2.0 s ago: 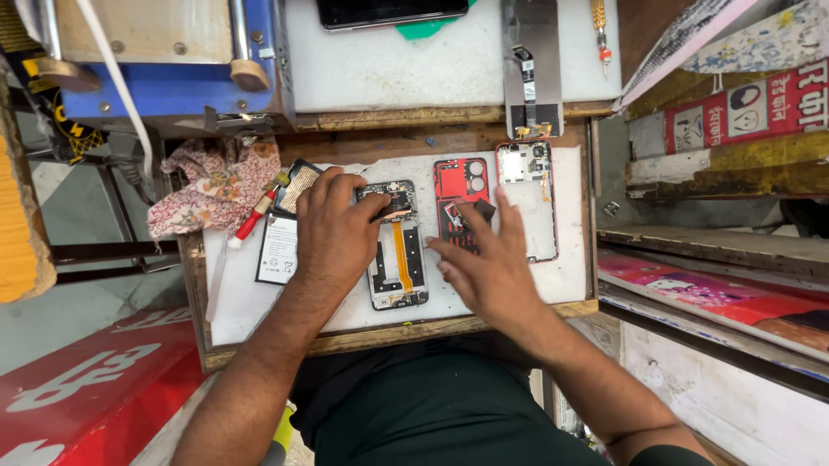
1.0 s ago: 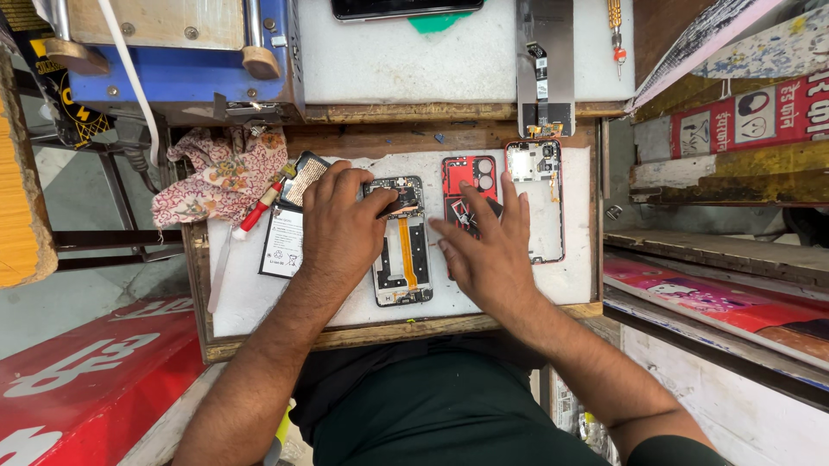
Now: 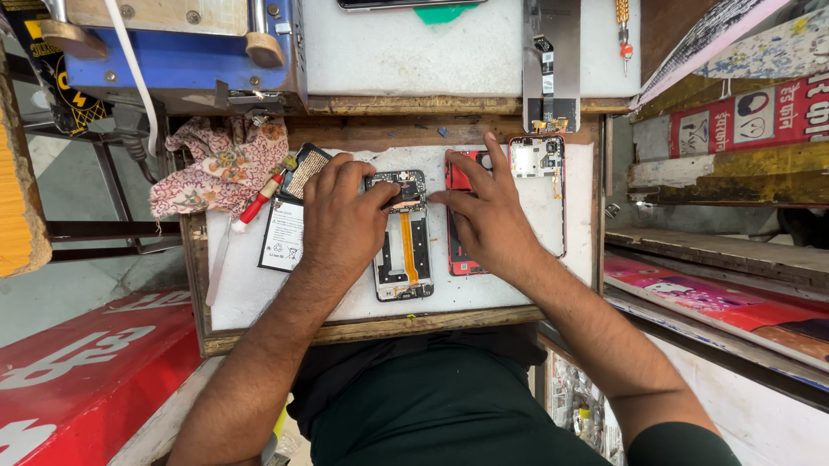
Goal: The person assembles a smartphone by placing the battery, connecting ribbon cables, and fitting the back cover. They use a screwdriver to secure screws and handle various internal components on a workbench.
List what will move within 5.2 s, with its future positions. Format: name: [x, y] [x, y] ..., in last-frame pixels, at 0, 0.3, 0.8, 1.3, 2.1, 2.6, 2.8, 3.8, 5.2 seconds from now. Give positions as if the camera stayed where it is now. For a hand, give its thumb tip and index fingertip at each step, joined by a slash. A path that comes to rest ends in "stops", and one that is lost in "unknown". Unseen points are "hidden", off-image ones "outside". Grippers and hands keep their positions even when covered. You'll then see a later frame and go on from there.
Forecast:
left hand: [377, 205]/[385, 186] [394, 191]/[402, 171] [389, 258]/[398, 239] [383, 260]/[393, 241] [378, 240]/[386, 222] [360, 204]/[368, 186] [354, 187]/[361, 170] [297, 162]/[306, 144] outside
right hand: [457, 208]/[426, 194] [476, 196]/[443, 178] [472, 271]/[432, 264] [466, 282]/[429, 265] [456, 257]/[423, 239] [443, 232]/[406, 208] [430, 208]/[397, 188] [340, 155]/[349, 151] outside

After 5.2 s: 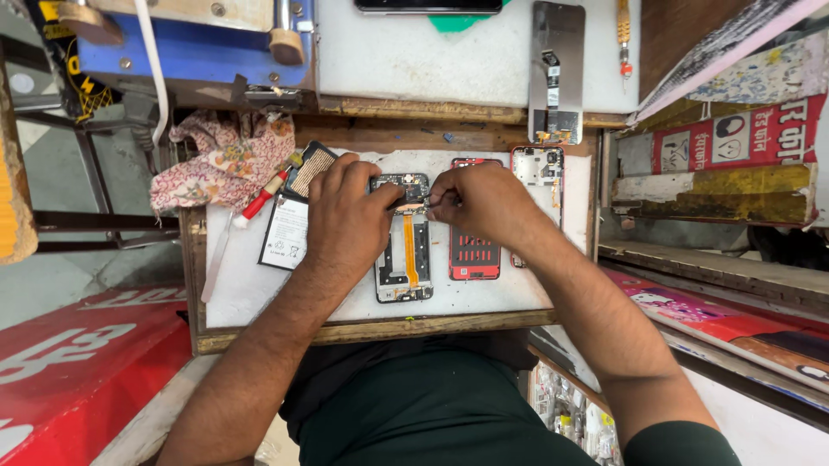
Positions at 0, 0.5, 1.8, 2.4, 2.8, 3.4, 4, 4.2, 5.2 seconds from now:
phone chassis with circuit board and orange ribbon cable: [403, 238] [403, 238] [403, 238] [431, 158] [457, 175] [480, 155] [508, 104] [523, 85] [543, 160]
left hand: [387, 207]/[398, 192] [387, 173]/[389, 155] [407, 113]/[402, 98] [437, 131]/[424, 103] [460, 144]/[448, 118] [483, 114]/[470, 89] [503, 54]/[489, 37] [521, 59]/[507, 43] [569, 144]/[555, 116]
right hand: [432, 220]/[438, 206] [423, 176]/[433, 167] [438, 118]/[452, 106] [458, 128]/[463, 125] [479, 146]/[495, 132] [504, 153]/[512, 126] [525, 121]/[521, 95] [533, 127]/[528, 110] [560, 172]/[559, 162]

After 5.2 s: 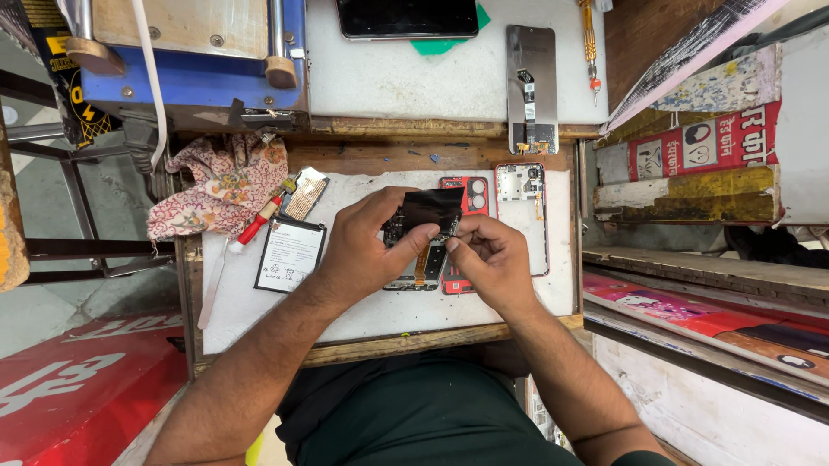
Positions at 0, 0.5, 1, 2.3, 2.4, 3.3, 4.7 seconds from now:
phone chassis with circuit board and orange ribbon cable: [417, 246] [421, 257] [409, 258] [381, 286] [373, 289] [303, 271] [234, 270]
left hand: [435, 234]/[420, 205] [441, 245]/[429, 216] [421, 232]/[408, 210] [400, 261]/[390, 233] [394, 256]/[384, 227] [207, 242]/[196, 216] [258, 331]/[235, 292]
right hand: [450, 246]/[449, 236] [451, 252]/[452, 247] [443, 249]/[432, 236] [424, 273]/[416, 262] [418, 271]/[409, 245] [441, 265]/[436, 253] [262, 399]/[253, 394]

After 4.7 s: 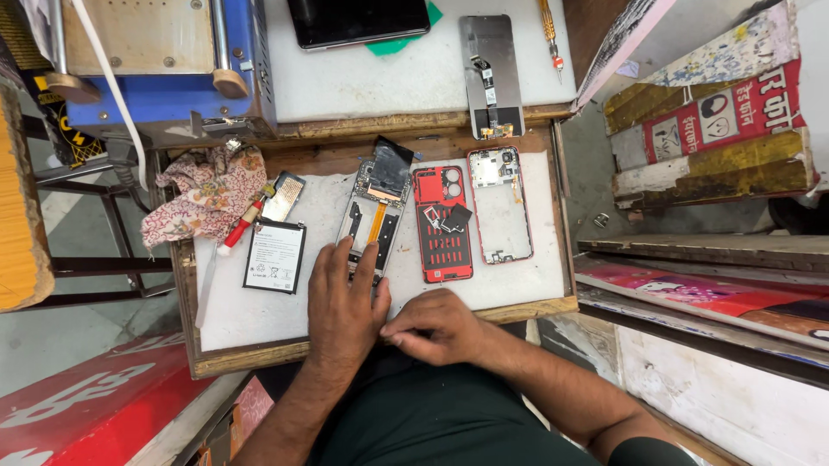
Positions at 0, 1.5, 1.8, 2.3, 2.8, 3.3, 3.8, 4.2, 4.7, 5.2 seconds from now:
phone chassis with circuit board and orange ribbon cable: [372, 223] [356, 207] [356, 207] [352, 209] [360, 220] [394, 206] [408, 203] [403, 208] [397, 192] [387, 188]
phone display panel with flex cable: [492, 78] [272, 264] [243, 251] [259, 252] [255, 263] [292, 246] [343, 247] [321, 246] [350, 241] [356, 222]
left hand: [383, 284]/[370, 244] [276, 320]/[303, 242] [242, 289]/[257, 227] [271, 291]/[265, 230] [272, 304]/[259, 240] [334, 286]/[282, 231] [385, 297]/[330, 243] [371, 279]/[303, 235] [391, 296]/[336, 238] [380, 281]/[347, 216]
right hand: [399, 337]/[391, 332] [355, 290]/[338, 232] [368, 233]/[351, 194] [317, 219]/[321, 195] [348, 240]/[315, 173] [405, 213]/[389, 108] [430, 202]/[427, 97] [423, 208]/[424, 98] [412, 199]/[436, 86] [400, 194]/[422, 80]

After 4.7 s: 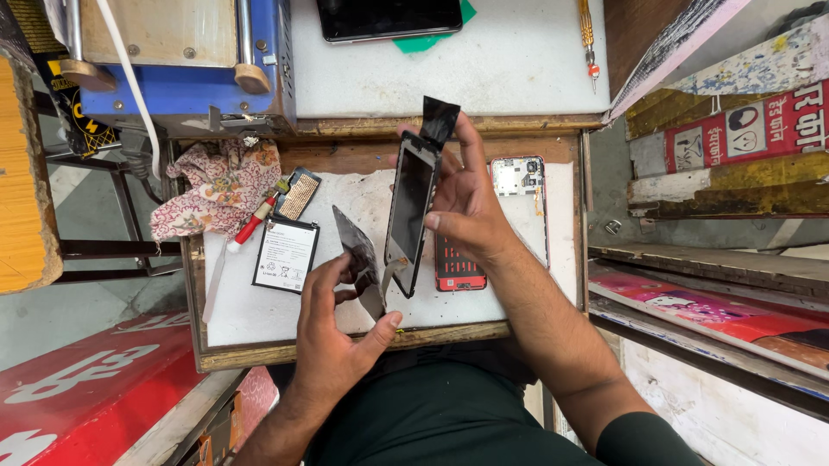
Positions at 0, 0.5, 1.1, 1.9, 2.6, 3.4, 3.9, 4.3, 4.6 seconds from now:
phone chassis with circuit board and orange ribbon cable: [411, 214] [400, 208] [386, 200] [364, 204] [344, 207] [314, 209] [316, 207] [311, 197] [330, 214]
phone display panel with flex cable: [360, 263] [368, 245] [362, 239] [304, 237] [313, 228] [276, 204] [308, 204] [307, 199] hidden
left hand: [397, 315]/[346, 254] [387, 300]/[358, 232] [378, 294]/[352, 228] [325, 273]/[291, 212] [333, 286]/[287, 212] [297, 251]/[254, 189] [328, 263]/[303, 199] [325, 253]/[303, 197] [299, 235]/[309, 199]
right hand: [425, 222]/[457, 107] [413, 216]/[444, 101] [397, 211]/[433, 94] [378, 214]/[414, 98] [360, 216]/[392, 97] [329, 216]/[356, 99] [322, 218]/[340, 100] [315, 214]/[329, 112] [350, 146]/[356, 102]

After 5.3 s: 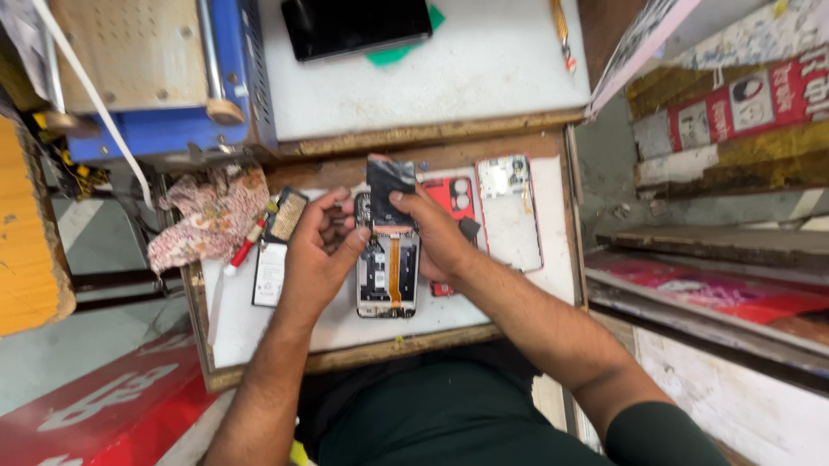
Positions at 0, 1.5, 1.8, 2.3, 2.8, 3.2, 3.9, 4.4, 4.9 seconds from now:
phone chassis with circuit board and orange ribbon cable: [387, 254] [401, 257] [398, 255] [393, 251] [396, 254] [393, 260] [374, 271] [352, 266] [352, 266]
left hand: [370, 233]/[349, 192] [387, 244]/[382, 235] [386, 245]/[381, 236] [381, 239]/[377, 228] [382, 246]/[359, 216] [378, 245]/[358, 205] [357, 255]/[333, 212] [271, 284]/[242, 260] [235, 269]/[227, 270]
right hand: [393, 196]/[375, 159] [402, 214]/[388, 182] [399, 213]/[386, 178] [383, 228]/[379, 167] [385, 242]/[380, 158] [398, 236]/[379, 175] [409, 187]/[408, 148] [423, 187]/[409, 167] [401, 197]/[387, 184]

